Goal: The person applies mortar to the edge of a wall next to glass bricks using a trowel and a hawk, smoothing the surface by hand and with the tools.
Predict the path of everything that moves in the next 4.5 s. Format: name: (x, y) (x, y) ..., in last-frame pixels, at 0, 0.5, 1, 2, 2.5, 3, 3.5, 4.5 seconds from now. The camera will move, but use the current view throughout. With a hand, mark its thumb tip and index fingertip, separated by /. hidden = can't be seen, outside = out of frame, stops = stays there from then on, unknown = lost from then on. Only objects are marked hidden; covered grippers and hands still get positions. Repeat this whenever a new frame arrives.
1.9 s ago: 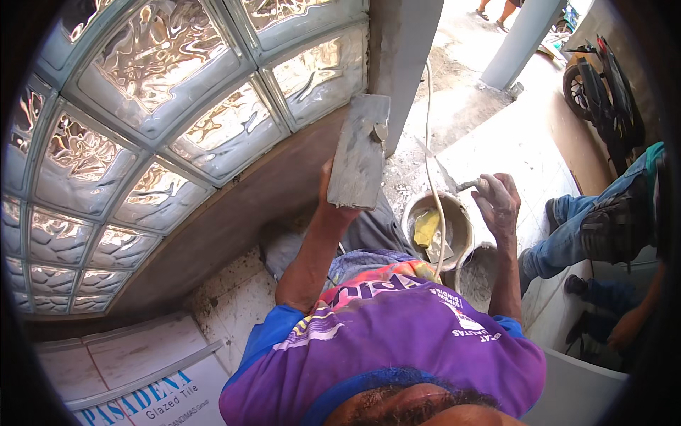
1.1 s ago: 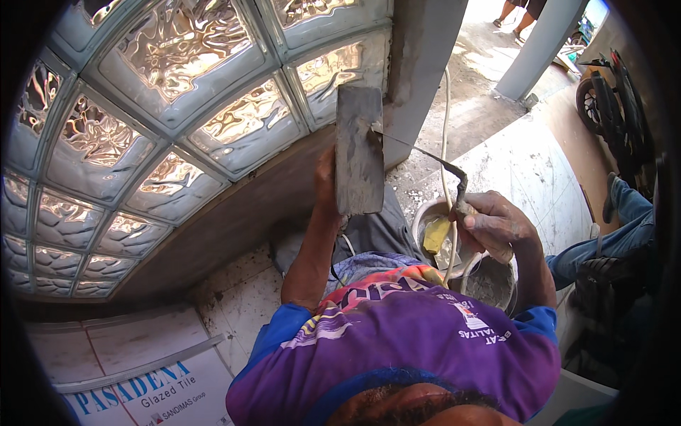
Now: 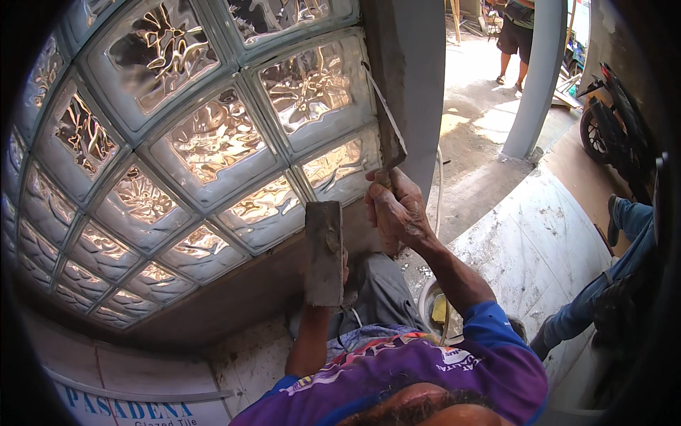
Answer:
rectangular mortar hawk: (323, 253) (310, 264) (316, 265) (314, 277) (317, 279) (323, 278) (322, 280) (351, 233)
pointed trowel with wooden handle: (394, 147) (379, 111) (384, 97) (388, 92) (394, 116) (391, 98) (392, 94) (396, 235)
left hand: (305, 247)/(334, 233) (298, 261)/(323, 246) (303, 264)/(331, 249) (298, 276)/(324, 260) (300, 282)/(323, 262) (305, 284)/(332, 263) (304, 283)/(331, 265) (330, 236)/(357, 224)
right hand: (374, 186)/(370, 181) (353, 144)/(345, 144) (366, 130)/(352, 138) (382, 120)/(364, 131) (394, 146)/(377, 156) (390, 128)/(374, 141) (394, 121)/(376, 135) (436, 248)/(427, 264)

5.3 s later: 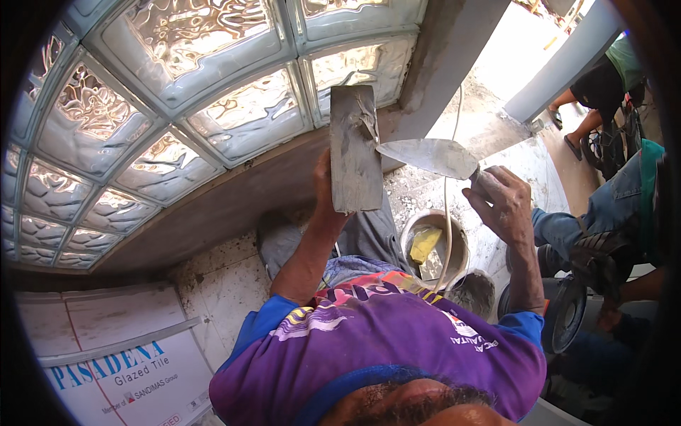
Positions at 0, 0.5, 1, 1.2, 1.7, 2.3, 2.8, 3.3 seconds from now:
rectangular mortar hawk: (355, 148) (366, 157) (332, 171) (325, 174) (334, 176) (332, 180) (326, 185) (327, 189)
pointed trowel with wooden handle: (455, 162) (462, 149) (451, 47) (454, 29) (456, 46) (487, 47) (481, 14) outside
left hand: (326, 150)/(349, 140) (334, 154)/(361, 149) (303, 172)/(329, 158) (295, 177)/(318, 158) (309, 176)/(332, 164) (309, 178)/(331, 165) (304, 184)/(335, 170) (309, 189)/(329, 176)
right hand: (470, 194)/(481, 188) (467, 187)/(476, 177) (429, 81)/(423, 93) (431, 60)/(425, 75) (433, 79)/(433, 99) (479, 95)/(459, 97) (499, 47)/(500, 60) (516, 9)/(519, 21)

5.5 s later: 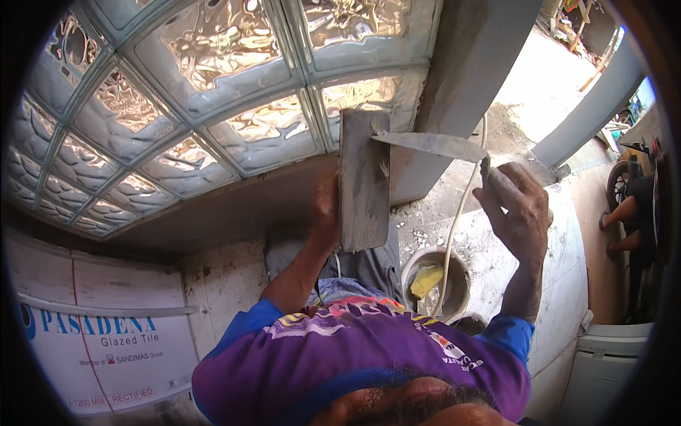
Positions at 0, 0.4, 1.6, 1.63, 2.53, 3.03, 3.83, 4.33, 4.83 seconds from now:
rectangular mortar hawk: (365, 179) (353, 184) (343, 200) (343, 200) (322, 179) (226, 71) hidden hidden hidden
pointed trowel with wooden handle: (466, 151) (499, 83) outside outside (484, 7) outside (569, 19) (485, 28) (475, 48)
left hand: (354, 193)/(350, 174) (316, 172)/(349, 163) (310, 190)/(342, 182) (310, 189)/(342, 182) (279, 176)/(324, 161) (115, 93)/(339, 45) unknown
right hand: (477, 196)/(487, 184) (461, 125)/(475, 119) (432, 25)/(422, 37) (431, 18)/(422, 30) (483, 76)/(473, 78) (581, 39)/(592, 51) (611, 71)/(612, 92) (469, 58)/(486, 82) (450, 76)/(467, 108)

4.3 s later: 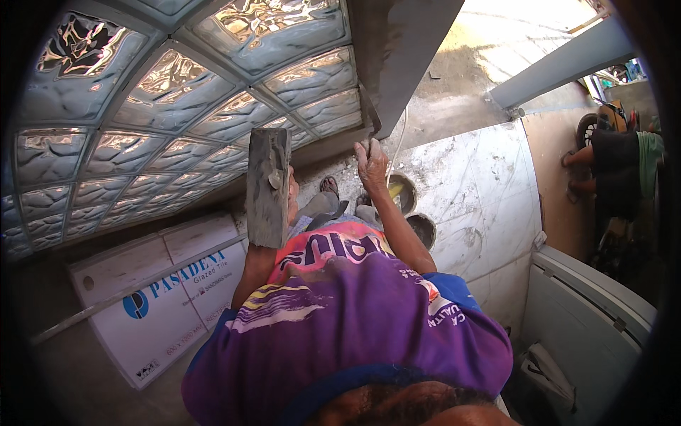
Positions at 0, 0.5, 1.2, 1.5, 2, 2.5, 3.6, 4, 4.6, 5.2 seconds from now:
rectangular mortar hawk: (268, 187) (264, 182) (327, 131) (334, 126) (320, 131) (313, 154) (280, 166) (286, 166) (284, 170) (286, 171)
pointed trowel with wooden handle: (373, 119) (372, 122) (410, 164) (404, 167) (403, 152) (407, 129) (364, 74) (368, 89) (371, 84) (440, 21)
left hand: (253, 182)/(281, 165) (256, 175)/(283, 160) (307, 124)/(329, 123) (313, 113)/(338, 120) (304, 114)/(329, 122) (286, 137)/(315, 136) (264, 163)/(291, 147) (268, 159)/(296, 145) (267, 164)/(294, 149) (270, 165)/(295, 151)
right hand: (357, 145)/(366, 147) (356, 144)/(363, 151) (405, 198)/(416, 193) (394, 204)/(407, 203) (398, 190)/(410, 187) (398, 152)/(407, 145) (331, 104)/(334, 113) (342, 116)/(343, 132) (348, 115)/(343, 126) (451, 63)/(466, 64)

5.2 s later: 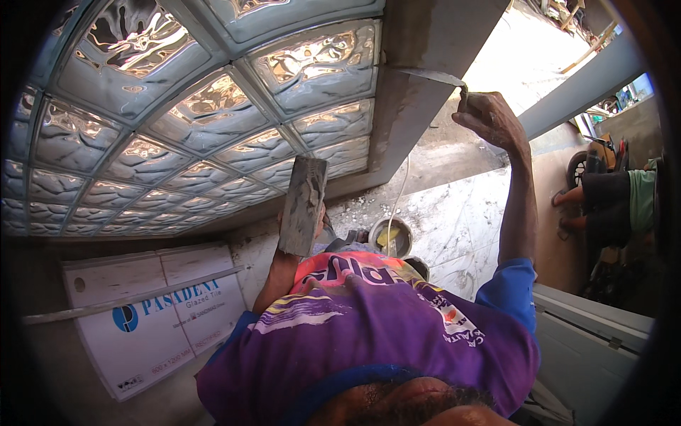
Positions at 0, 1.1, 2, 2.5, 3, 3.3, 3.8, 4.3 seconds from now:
rectangular mortar hawk: (302, 207) (302, 205) (297, 208) (297, 208) (296, 208) (298, 207) (295, 207) (310, 194)
pointed trowel with wooden handle: (449, 80) (439, 86) (386, 116) (389, 124) (387, 132) (384, 110) (380, 114) (379, 180)
right hand: (456, 117)/(468, 118) (448, 128)/(445, 136) (357, 141)/(354, 153) (363, 148)/(360, 162) (363, 153)/(361, 170) (356, 138)/(356, 153) (356, 143)/(355, 158) (364, 208)/(370, 209)

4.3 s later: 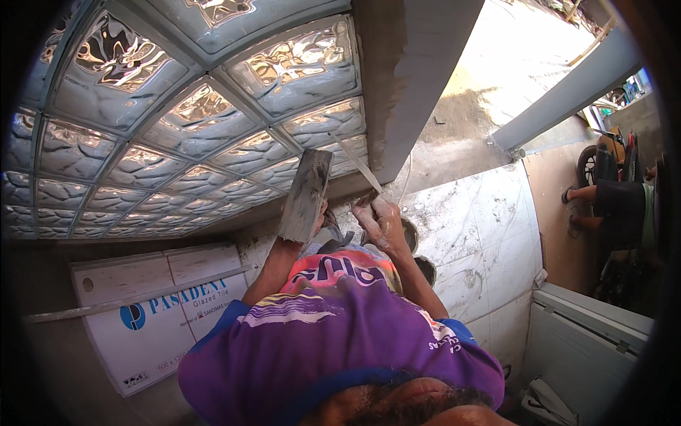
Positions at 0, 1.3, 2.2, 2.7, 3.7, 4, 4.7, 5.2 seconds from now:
rectangular mortar hawk: (304, 195) (322, 184) (303, 191) (305, 190) (303, 188) (303, 188) (308, 190) (313, 190)
pointed trowel with wooden handle: (371, 179) (389, 187) (374, 127) (374, 120) (374, 127) (375, 107) (376, 169) (380, 203)
left hand: (287, 195)/(313, 182) (295, 180)/(320, 178) (276, 190)/(298, 178) (287, 187)/(309, 180) (281, 186)/(305, 180) (282, 185)/(307, 179) (289, 187)/(311, 180) (288, 185)/(317, 181)
right hand: (356, 208)/(363, 209) (389, 211)/(395, 204) (351, 150)/(350, 166) (353, 145)/(350, 158) (350, 152)/(349, 162) (347, 135)/(343, 148) (370, 202)/(369, 213) (405, 228)/(405, 237)

